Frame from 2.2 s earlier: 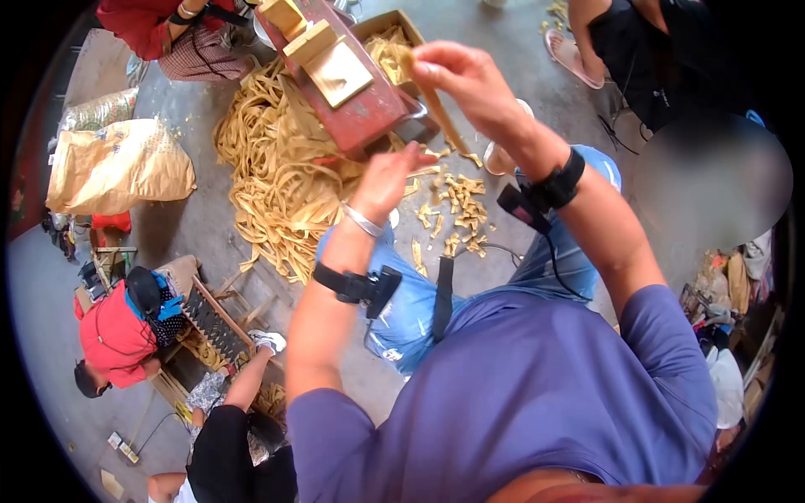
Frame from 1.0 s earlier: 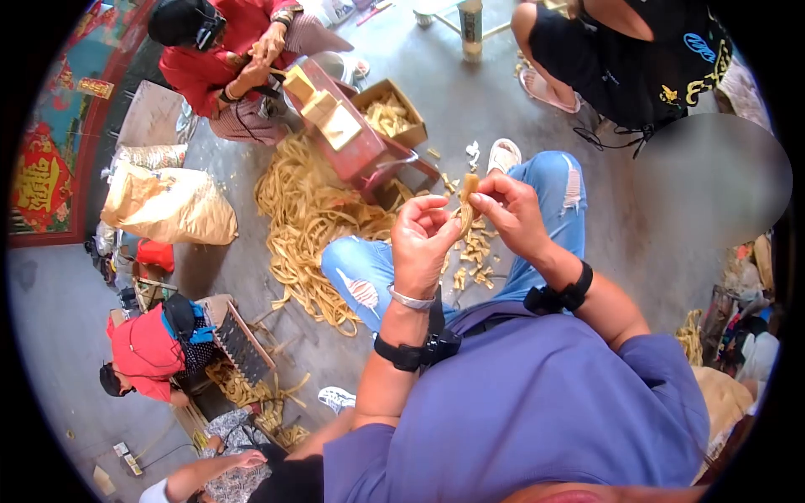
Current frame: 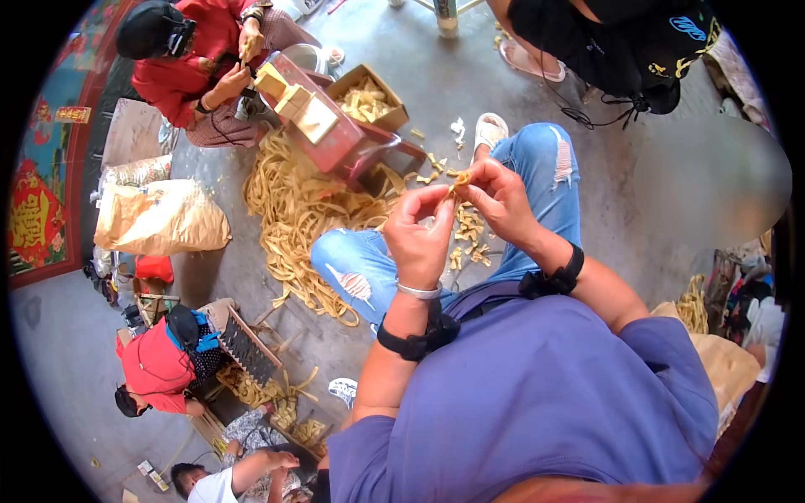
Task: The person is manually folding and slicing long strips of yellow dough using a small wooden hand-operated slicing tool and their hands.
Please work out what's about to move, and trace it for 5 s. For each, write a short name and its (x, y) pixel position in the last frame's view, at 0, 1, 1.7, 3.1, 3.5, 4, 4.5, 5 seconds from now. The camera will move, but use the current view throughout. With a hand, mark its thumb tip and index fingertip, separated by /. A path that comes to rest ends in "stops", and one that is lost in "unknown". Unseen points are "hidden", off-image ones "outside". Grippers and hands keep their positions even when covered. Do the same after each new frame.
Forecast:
yellow dough strip: (459, 185) (456, 204) (451, 222) (439, 227) (428, 225) (401, 217) (339, 160) (301, 119)
left hand: (448, 198)/(442, 191) (446, 212)/(439, 213) (450, 224)/(449, 232) (417, 218)/(414, 234) (404, 209)/(403, 228) (424, 222)/(423, 219) (358, 160)/(350, 155) (297, 124)/(296, 122)
right hand: (459, 189)/(461, 185) (468, 217)/(457, 217) (463, 224)/(458, 220) (443, 234)/(435, 221) (447, 230)/(462, 249) (431, 226)/(449, 248) (346, 149)/(359, 151) (306, 110)/(309, 112)

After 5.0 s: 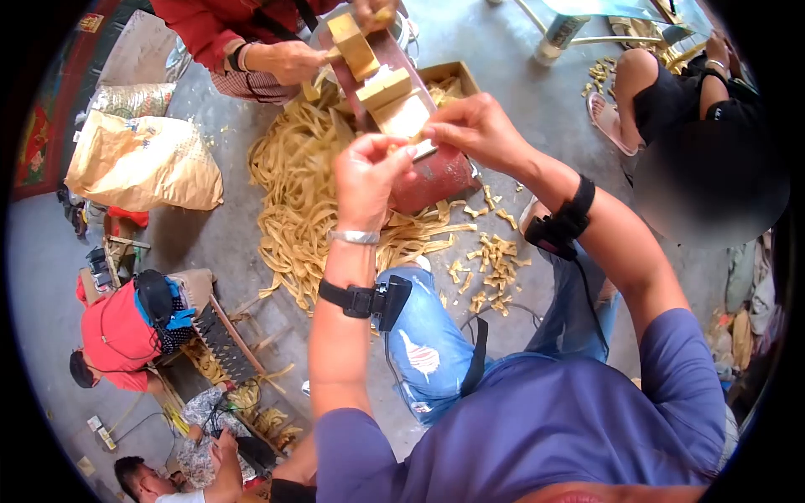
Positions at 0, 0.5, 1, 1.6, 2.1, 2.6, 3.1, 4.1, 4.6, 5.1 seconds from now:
yellow dough strip: (415, 138) (406, 123) hidden hidden hidden hidden hidden hidden hidden hidden
long yellow dough strip: hidden hidden hidden hidden hidden hidden hidden (354, 358) (534, 378) (404, 407)
crumpled white paper scrap: (522, 171) (522, 171) (522, 171) (522, 171) (522, 171) (522, 171) (545, 167) (596, 161) (515, 91) (515, 91)
left hand: (408, 146)/(405, 140) (379, 134)/(388, 134) (352, 215)/(360, 211) (407, 256)/(402, 247) (366, 265)/(364, 275) (366, 259)/(367, 263) (371, 255)/(372, 264) (343, 390)/(338, 363) (534, 399)/(536, 404) (350, 383)/(348, 382)
right hand: (430, 130)/(428, 131) (429, 112)/(428, 110) (525, 279)/(519, 275) (509, 202)/(510, 205) (502, 228)/(511, 228) (486, 218)/(496, 212) (502, 128)/(505, 120) (594, 168)/(597, 171) (550, 369)/(505, 366) (515, 418)/(471, 406)

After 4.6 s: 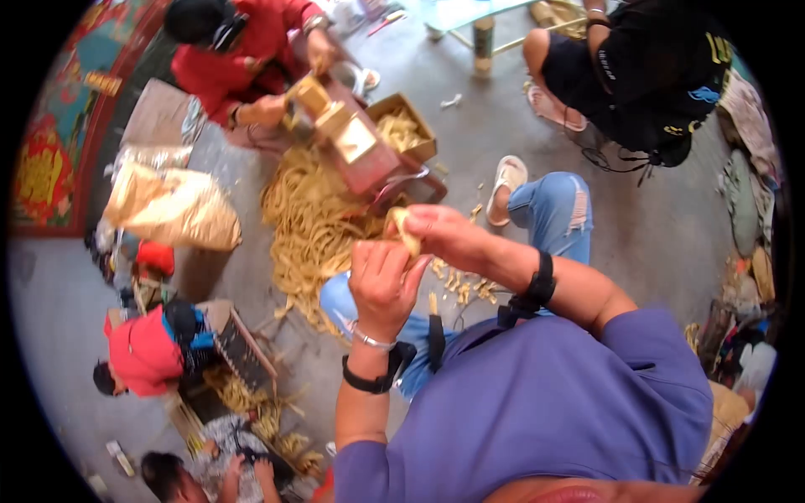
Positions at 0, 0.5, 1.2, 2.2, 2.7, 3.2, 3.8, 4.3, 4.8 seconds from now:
long yellow dough strip: (405, 231) (322, 266) (260, 330) (313, 265) (292, 240) (356, 248) (394, 270) (447, 252) (450, 231)
left hand: (420, 258)/(410, 250) (302, 280)/(300, 277) (220, 344)/(224, 341) (292, 245)/(296, 236) (279, 233)/(288, 221) (329, 229)/(343, 213) (370, 273)/(377, 256) (444, 259)/(448, 257) (450, 234)/(439, 214)
right hand: (409, 216)/(390, 234) (350, 210)/(331, 214) (252, 232)/(250, 223) (322, 249)/(316, 239) (462, 346)/(475, 346) (385, 241)/(380, 231) (446, 295)/(439, 285) (468, 237)/(458, 239) (464, 239)/(467, 231)

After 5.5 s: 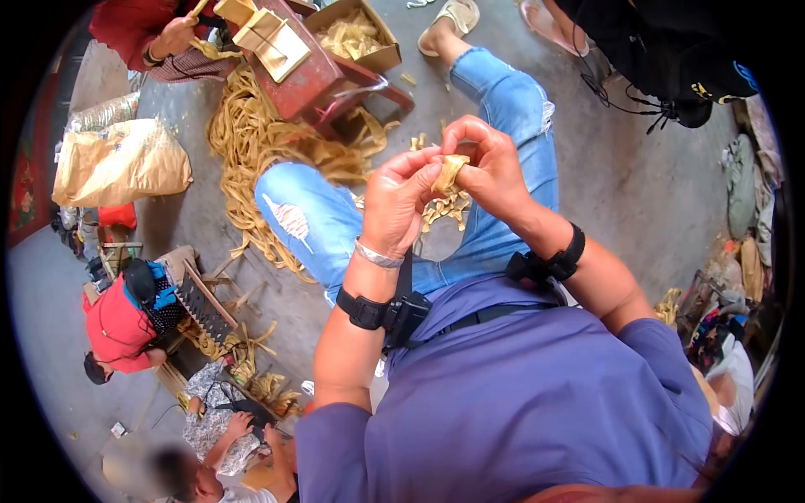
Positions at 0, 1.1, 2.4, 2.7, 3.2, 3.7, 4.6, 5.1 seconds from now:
long yellow dough strip: (448, 174) (378, 184) (255, 66) (261, 47) (300, 85) (359, 133) (388, 159) (408, 186)
left hand: (432, 164)/(440, 149) (388, 183)/(385, 173) (241, 70)/(238, 75) (246, 55)/(250, 54) (279, 75)/(296, 78) (351, 115)/(358, 109) (382, 176)/(373, 168) (393, 198)/(401, 182)
right hand: (445, 165)/(448, 154) (395, 183)/(400, 174) (262, 60)/(267, 54) (271, 34)/(275, 30) (280, 16)/(282, 13) (379, 143)/(374, 138) (395, 174)/(396, 167) (412, 185)/(413, 188)

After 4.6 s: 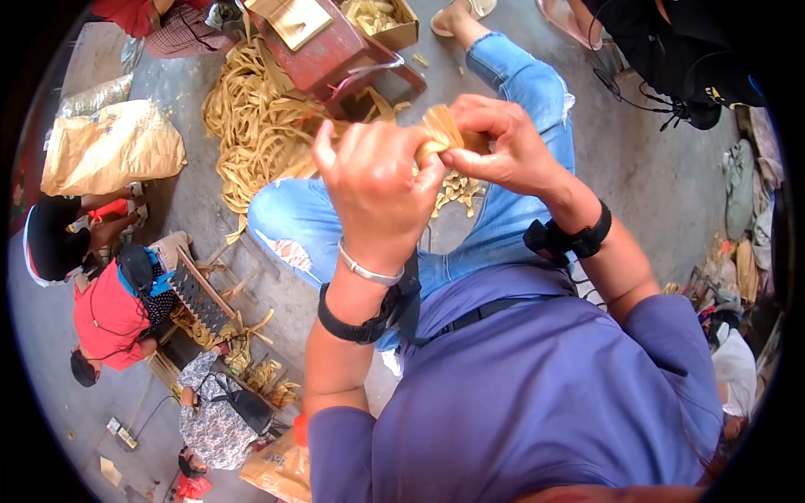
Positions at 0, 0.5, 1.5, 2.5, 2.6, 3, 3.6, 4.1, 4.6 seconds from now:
long yellow dough strip: (438, 133) (456, 165) (453, 183) (443, 166) (443, 167) (440, 170) (414, 185) (398, 153) (370, 126)
left hand: (430, 152)/(423, 142) (439, 177)/(453, 160) (436, 167)/(435, 163) (454, 180)/(443, 159) (450, 185)/(444, 167) (432, 173)/(428, 183) (430, 190)/(420, 161) (382, 150)/(396, 140) (389, 130)/(379, 100)
right hand: (445, 151)/(442, 144) (460, 165)/(457, 169) (465, 187)/(451, 181) (457, 182)/(440, 173) (462, 186)/(444, 181) (464, 176)/(450, 159) (449, 181)/(447, 174) (445, 147)/(438, 148) (383, 118)/(384, 116)

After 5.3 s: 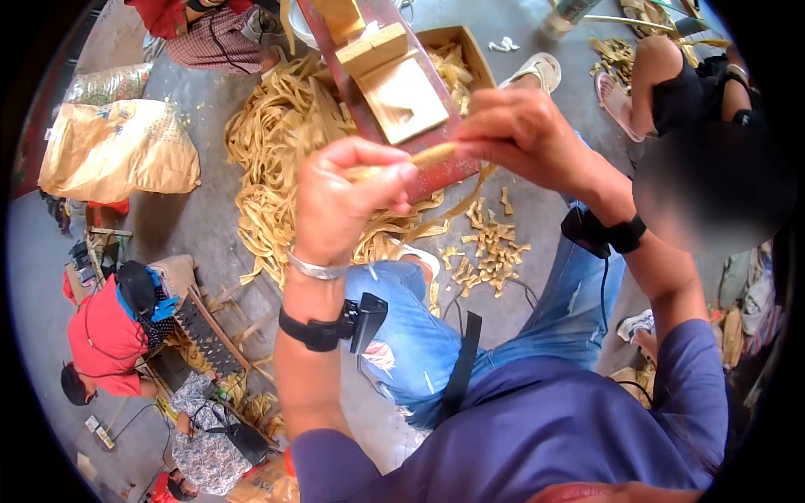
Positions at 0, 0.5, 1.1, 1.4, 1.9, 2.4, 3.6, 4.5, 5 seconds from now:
long yellow dough strip: (428, 157) (395, 92) (524, 275) (617, 358) (582, 353) (578, 357) (547, 350) (493, 261) (392, 85)
left hand: (410, 168)/(405, 160) (372, 92)/(377, 95) (507, 241)/(520, 240) (610, 367)/(607, 353) (572, 361)/(580, 354) (558, 354)/(559, 355) (529, 358)/(526, 353) (463, 270)/(457, 263) (370, 93)/(372, 93)
right hand: (464, 154)/(461, 139) (419, 77)/(419, 67) (548, 313)/(541, 309) (651, 375)/(648, 373) (610, 339)/(602, 320) (601, 367)/(577, 359) (570, 350)/(570, 338) (529, 263)/(524, 250) (424, 72)/(423, 65)

